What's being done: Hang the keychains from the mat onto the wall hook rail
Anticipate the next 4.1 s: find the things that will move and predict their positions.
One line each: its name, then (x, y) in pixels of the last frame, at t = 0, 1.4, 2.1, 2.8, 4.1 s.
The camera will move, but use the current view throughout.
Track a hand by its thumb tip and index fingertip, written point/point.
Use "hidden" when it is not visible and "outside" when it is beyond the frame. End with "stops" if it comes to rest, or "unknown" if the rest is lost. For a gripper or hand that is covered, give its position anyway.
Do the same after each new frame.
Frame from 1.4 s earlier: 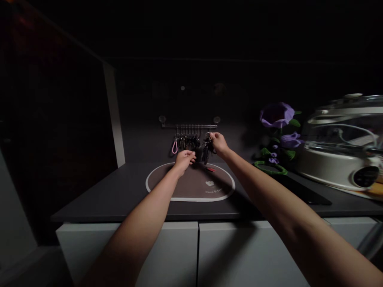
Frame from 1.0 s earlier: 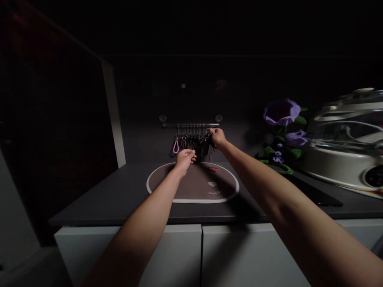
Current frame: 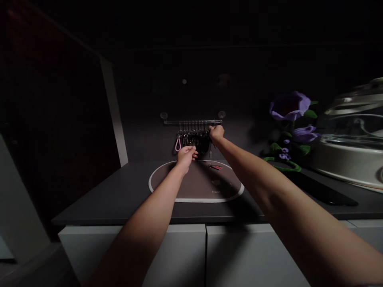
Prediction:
left hand: (196, 147)/(196, 149) (197, 147)/(196, 149) (203, 160)/(203, 160) (203, 167)/(204, 167) (207, 158)/(206, 161)
right hand: (210, 127)/(209, 130) (212, 132)/(209, 134) (217, 159)/(215, 159) (212, 167)/(209, 165) (210, 160)/(210, 159)

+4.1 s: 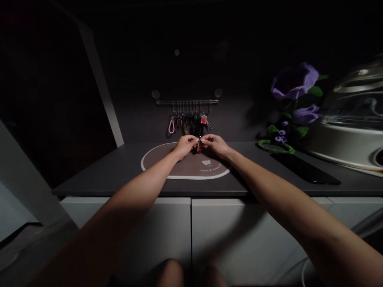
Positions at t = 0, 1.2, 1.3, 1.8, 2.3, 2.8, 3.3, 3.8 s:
slim red keychain: (199, 146) (210, 113) (211, 111) (210, 114) stops
left hand: (199, 139)/(199, 141) (197, 137)/(198, 142) (197, 138)/(198, 142) (197, 137)/(198, 142) (196, 139)/(196, 137) (184, 149)/(169, 117) (174, 165)/(158, 132) (173, 144)/(161, 131)
right hand: (201, 140)/(202, 140) (211, 108)/(213, 111) (213, 107)/(214, 109) (213, 113)/(213, 113) (216, 115)/(215, 114) (202, 142)/(218, 115) (202, 157)/(219, 130) (207, 137)/(209, 132)

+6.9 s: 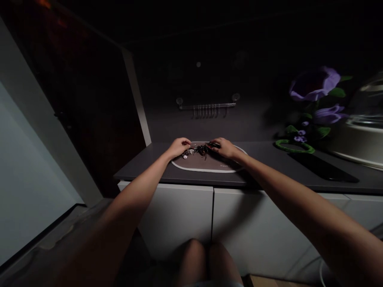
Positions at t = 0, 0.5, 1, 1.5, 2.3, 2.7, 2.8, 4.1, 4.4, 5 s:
keychain with red square tag: (213, 145) (217, 139) (220, 127) (232, 146) hidden hidden hidden hidden hidden hidden
slim red keychain: (213, 149) (220, 151) (228, 154) stops
pink loop keychain: (186, 154) (182, 153) (178, 152) (174, 152) stops
black and green car key fob: hidden (221, 149) (221, 149) (221, 149) (222, 143) (221, 137) (221, 139) (220, 141) (217, 155) (217, 155)
left hand: (190, 147)/(192, 145) (188, 150)/(191, 147) (189, 150)/(192, 147) (188, 150)/(191, 147) (188, 149)/(190, 146) (196, 143)/(199, 137) (207, 141)/(209, 135) (209, 136)/(211, 132) (209, 140)/(210, 134) (185, 136)/(184, 153)
right hand: (213, 149)/(210, 143) (222, 134)/(219, 135) (224, 123)/(223, 123) (233, 144)/(231, 144) (224, 134)/(224, 136) (223, 127)/(223, 130) (223, 129)/(222, 131) (217, 138)/(219, 142) (220, 141)/(223, 146) (233, 134)/(234, 153)

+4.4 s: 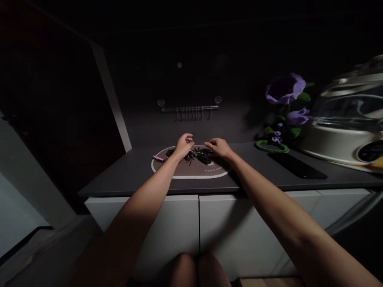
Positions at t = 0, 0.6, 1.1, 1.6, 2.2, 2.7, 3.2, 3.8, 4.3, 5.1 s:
pink loop keychain: (159, 158) (159, 158) hidden hidden (167, 160) (166, 156) (165, 152) (168, 152) (174, 138) (174, 126)
left hand: (194, 143)/(194, 136) (166, 140)/(165, 159) (172, 139)/(175, 154) (166, 148)/(167, 150) (169, 157)/(170, 160) (165, 148)/(168, 151) (163, 143)/(165, 145) (166, 144)/(167, 147) (167, 132)/(169, 136) (164, 139)/(166, 142)
right hand: (204, 144)/(208, 148) (217, 136)/(218, 156) (204, 132)/(202, 150) (180, 146)/(178, 146) (179, 153)/(178, 153) (175, 152)/(174, 153) (170, 148)/(168, 149) (172, 146)/(172, 147) (179, 126)/(181, 128) (179, 116)/(177, 117)

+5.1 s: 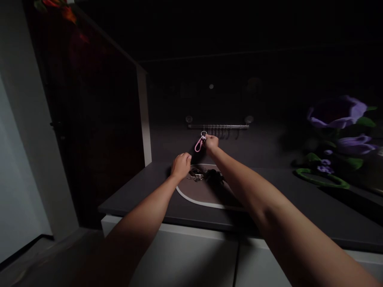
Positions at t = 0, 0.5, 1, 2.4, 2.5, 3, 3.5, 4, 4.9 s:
small metal key set: (193, 175) (193, 175) (193, 175) (200, 175) (200, 175) (198, 171) (199, 169) (201, 168) (212, 156)
left hand: (190, 156)/(191, 160) (191, 157)/(192, 161) (191, 157)/(192, 160) (200, 177)/(199, 178) (199, 176)/(199, 177) (199, 167)/(197, 168) (200, 163)/(197, 164) (202, 164)/(200, 163) (204, 154)/(205, 156)
right hand: (205, 134)/(203, 135) (205, 136)/(203, 137) (203, 142)/(203, 139) (206, 173)/(202, 172) (205, 173)/(201, 172) (204, 172)/(199, 171) (202, 167)/(199, 164) (203, 165)/(203, 165) (212, 151)/(214, 153)

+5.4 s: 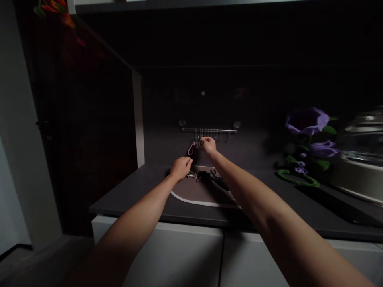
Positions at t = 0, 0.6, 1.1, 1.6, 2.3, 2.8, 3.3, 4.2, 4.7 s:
silver key ring with keys: (193, 175) (193, 175) (193, 175) (193, 175) (193, 175) (195, 175) (195, 174) (192, 167) (195, 164)
left hand: (192, 160)/(193, 163) (191, 159)/(191, 162) (190, 159)/(190, 162) (189, 159)/(189, 162) (191, 165)/(192, 166) (193, 177)/(195, 174) (192, 174)/(193, 174) (191, 159)/(191, 162) (194, 158)/(193, 162)
right hand: (201, 139)/(202, 139) (198, 136)/(197, 137) (199, 141)/(199, 141) (201, 144)/(199, 143) (201, 164)/(198, 161) (201, 169)/(196, 168) (201, 169)/(196, 168) (200, 167)/(197, 164) (195, 166)/(197, 166)

